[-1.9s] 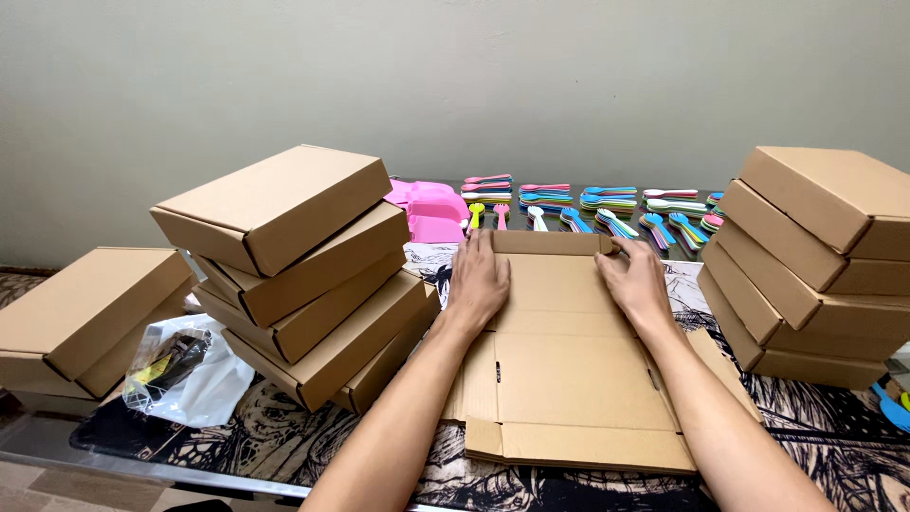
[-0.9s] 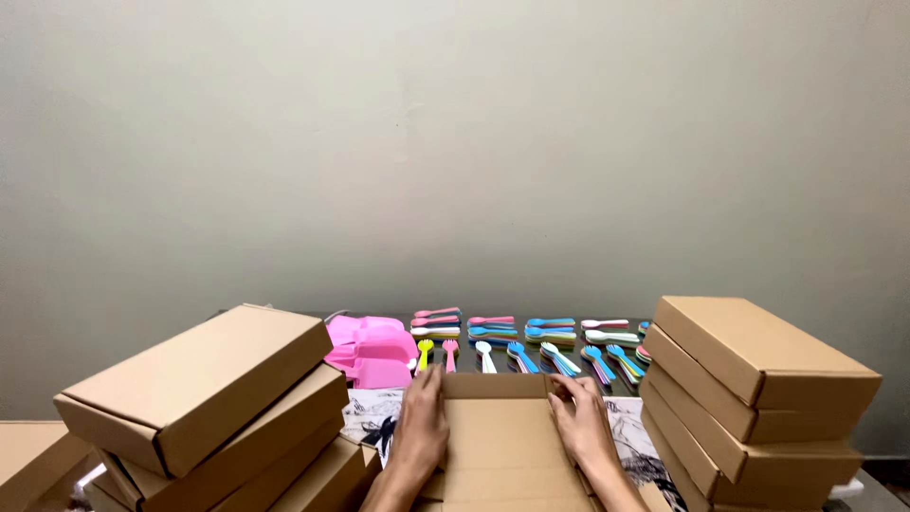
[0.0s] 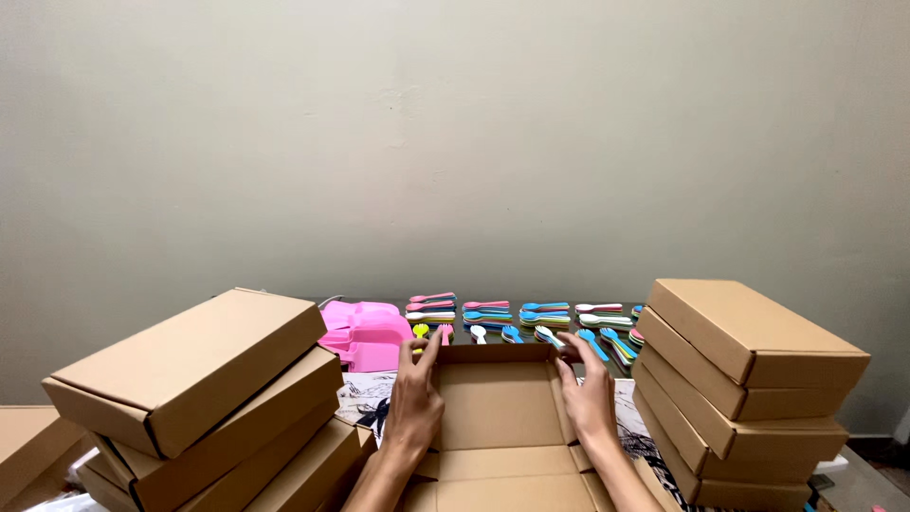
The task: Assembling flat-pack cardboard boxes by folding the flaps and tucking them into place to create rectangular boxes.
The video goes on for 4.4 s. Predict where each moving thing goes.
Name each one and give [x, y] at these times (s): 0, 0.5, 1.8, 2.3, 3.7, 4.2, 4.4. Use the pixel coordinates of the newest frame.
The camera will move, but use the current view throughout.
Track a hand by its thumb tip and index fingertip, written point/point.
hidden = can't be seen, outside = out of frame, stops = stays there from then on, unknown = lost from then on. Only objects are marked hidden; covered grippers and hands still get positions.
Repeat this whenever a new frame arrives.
brown cardboard mailer box: [505, 455] [506, 465] [500, 459] [503, 452] [495, 366] [500, 360] [493, 346]
left hand: [415, 389]/[441, 328] [414, 378]/[451, 339] [415, 370]/[449, 352] [441, 379]/[438, 387] [413, 319]/[401, 296] [431, 322]/[441, 317] [432, 317]/[441, 308]
right hand: [558, 363]/[555, 336] [574, 355]/[555, 340] [585, 377]/[557, 350] [557, 371]/[587, 349] [553, 357]/[563, 351] [561, 338]/[566, 325] [496, 356]/[516, 311]

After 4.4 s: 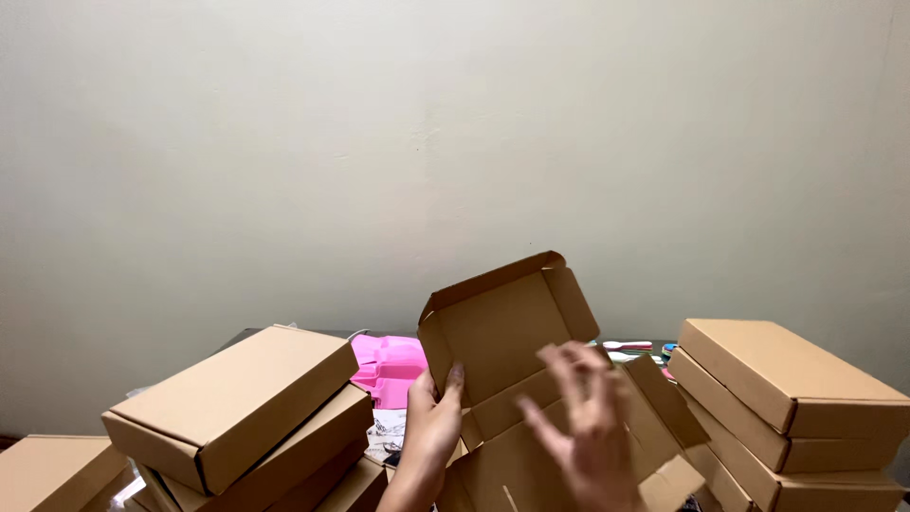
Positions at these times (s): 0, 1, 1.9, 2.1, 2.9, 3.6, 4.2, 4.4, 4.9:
brown cardboard mailer box: [519, 391] [495, 350] [529, 323] [520, 328] [517, 318] [529, 324] [515, 328] [511, 330] [503, 333]
left hand: [458, 361]/[467, 350] [406, 331]/[422, 336] [455, 380]/[460, 352] [472, 370]/[447, 338] [477, 388]/[436, 333] [435, 358]/[442, 352] [434, 366]/[444, 356] [430, 369]/[436, 356] [429, 372]/[437, 360]
right hand: [523, 403]/[543, 357] [619, 359]/[665, 326] [633, 366]/[639, 369] [590, 379]/[601, 366] [580, 378]/[599, 349] [666, 362]/[659, 358] [592, 393]/[605, 430] [589, 395]/[600, 395] [545, 396]/[577, 358]

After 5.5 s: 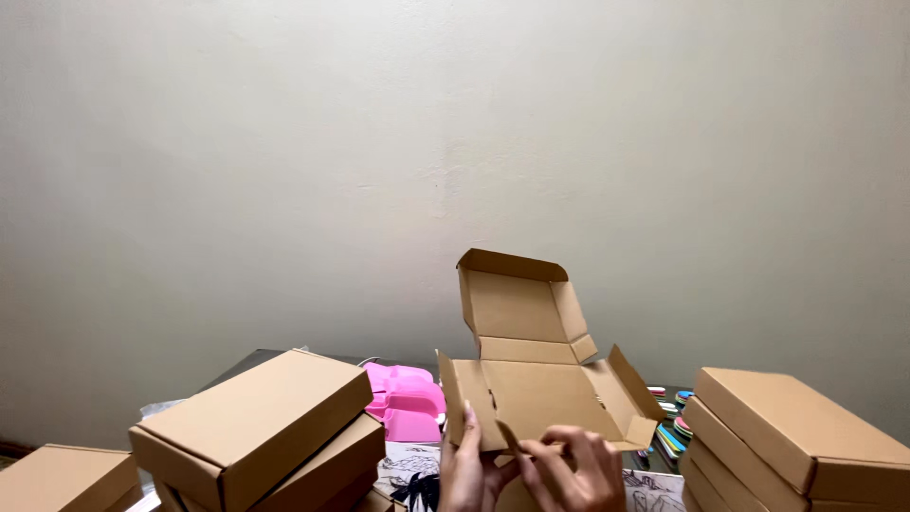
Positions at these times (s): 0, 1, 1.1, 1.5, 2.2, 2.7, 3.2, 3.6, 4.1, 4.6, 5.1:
brown cardboard mailer box: [536, 367] [493, 371] [493, 378] [494, 382] [513, 377] [493, 376] [502, 382] [504, 394] [528, 415] [503, 421] [519, 387]
left hand: [465, 408]/[473, 401] [493, 433]/[478, 399] [460, 411]/[458, 420] [481, 433]/[479, 432] [484, 395]/[493, 385] [364, 387]/[457, 362] [384, 379]/[469, 369] [376, 384]/[462, 370] [429, 402]/[475, 405] [444, 398]/[474, 425] [453, 418]/[487, 403]
right hand: [521, 450]/[521, 444] [588, 423]/[574, 418] [595, 423]/[578, 417] [572, 432]/[586, 386] [551, 444]/[569, 388] [581, 423]/[581, 411] [601, 415]/[597, 415] [621, 412]/[620, 405] [636, 412]/[640, 404] [562, 443]/[556, 421] [571, 425]/[584, 390]

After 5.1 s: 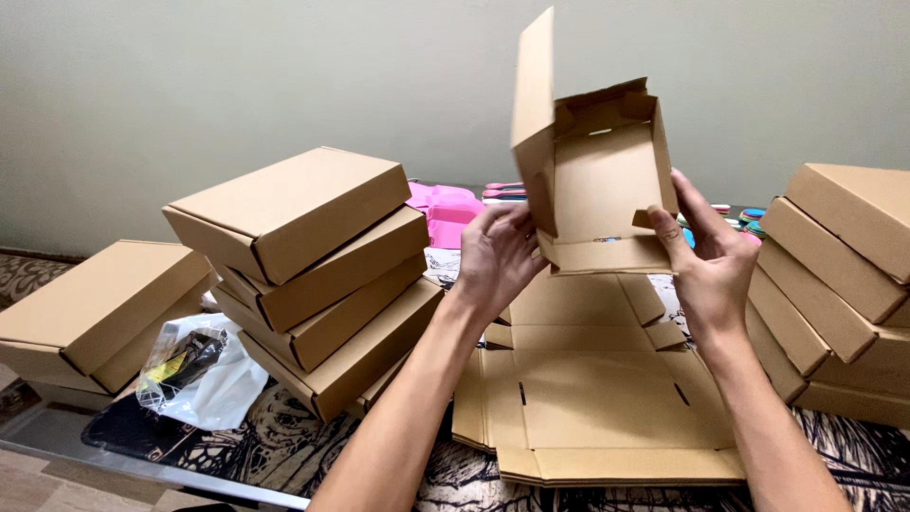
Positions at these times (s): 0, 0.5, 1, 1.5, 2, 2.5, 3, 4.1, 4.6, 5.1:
brown cardboard mailer box: [594, 174] [593, 176] [570, 164] [555, 177] [580, 160] [585, 158] [568, 180] [609, 185] [616, 195] [624, 194]
left hand: [514, 208]/[553, 194] [570, 249]/[552, 186] [549, 201]/[547, 212] [528, 179]/[518, 203] [539, 193]/[526, 171] [537, 208]/[518, 163] [553, 231]/[534, 241] [543, 227]/[527, 203] [545, 224]/[513, 198] [595, 265]/[545, 170]
right hand: [654, 212]/[675, 175] [645, 220]/[674, 178] [635, 230]/[640, 181] [604, 255]/[625, 196] [619, 221]/[637, 206] [599, 231]/[619, 214] [550, 277]/[573, 251] [668, 209]/[654, 211] [689, 223]/[692, 214] [713, 209]/[695, 207]

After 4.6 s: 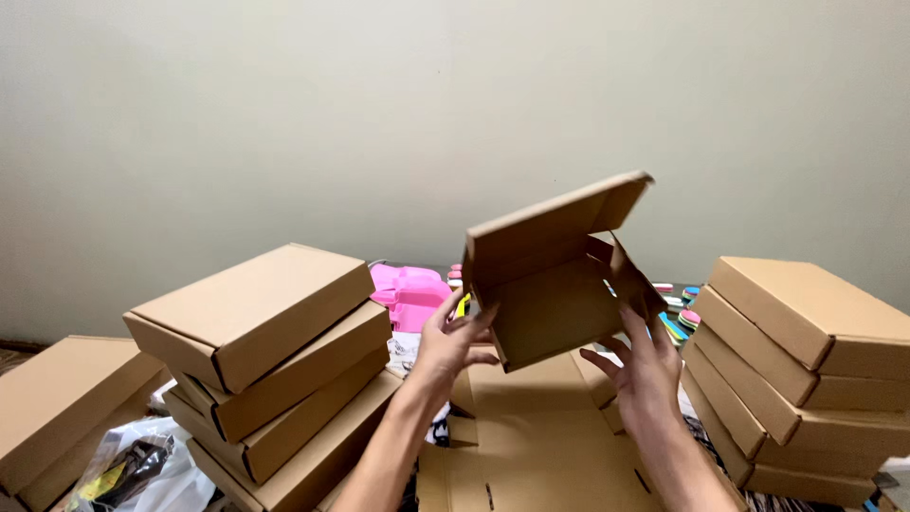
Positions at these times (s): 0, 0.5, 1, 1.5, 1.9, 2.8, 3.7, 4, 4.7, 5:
brown cardboard mailer box: [557, 284] [561, 287] [561, 276] [525, 298] [545, 286] [551, 266] [591, 261] [572, 278] [614, 309] [640, 339]
left hand: [495, 313]/[467, 286] [536, 357]/[491, 267] [490, 294]/[491, 272] [463, 288]/[470, 268] [497, 299]/[474, 262] [531, 319]/[505, 282] [577, 372]/[506, 266] [584, 402]/[544, 319] [545, 367]/[546, 350] [565, 380]/[544, 345]
right hand: [622, 310]/[625, 301] [640, 299]/[626, 295] [624, 302]/[615, 286] [586, 329]/[565, 295] [601, 321]/[581, 296] [605, 303]/[571, 293] [589, 320]/[581, 317] [570, 336]/[560, 338] [574, 327]/[563, 336] [570, 340]/[583, 355]

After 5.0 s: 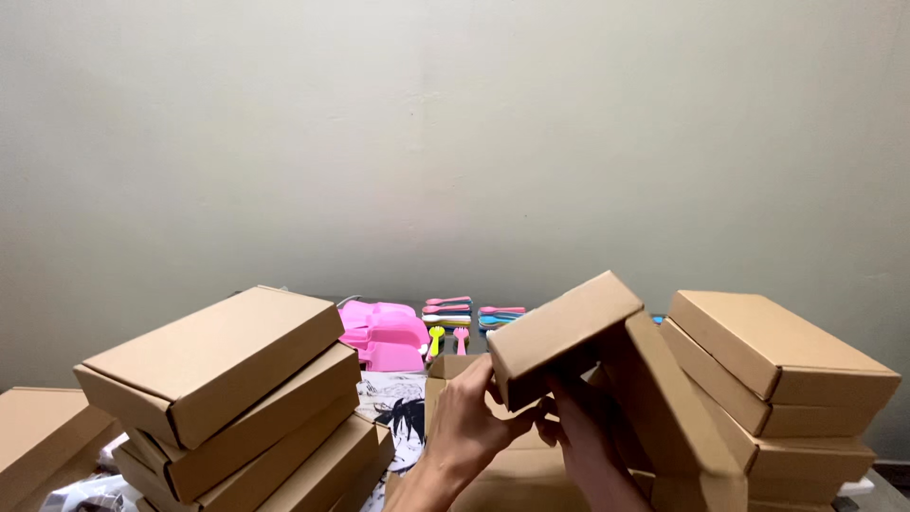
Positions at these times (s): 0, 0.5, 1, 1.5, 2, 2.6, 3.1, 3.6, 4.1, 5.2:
brown cardboard mailer box: [604, 367] [590, 343] [616, 352] [570, 314] [554, 310] [521, 330] [525, 331] [529, 339] [519, 338] [512, 357]
left hand: [534, 411]/[513, 376] [524, 409]/[511, 396] [534, 411]/[527, 391] [527, 391]/[513, 383] [528, 394]/[516, 384] [484, 352]/[423, 279] [495, 370]/[432, 290] [499, 364]/[463, 311] [496, 357]/[450, 312] [438, 331]/[455, 337]
right hand: [539, 370]/[551, 385] [547, 369]/[555, 371] [544, 372]/[551, 377] [558, 344]/[560, 352] [550, 346]/[545, 352] [565, 347]/[561, 360] [574, 346]/[567, 349] [601, 347]/[589, 355] [603, 340]/[571, 344] [592, 349]/[578, 344]

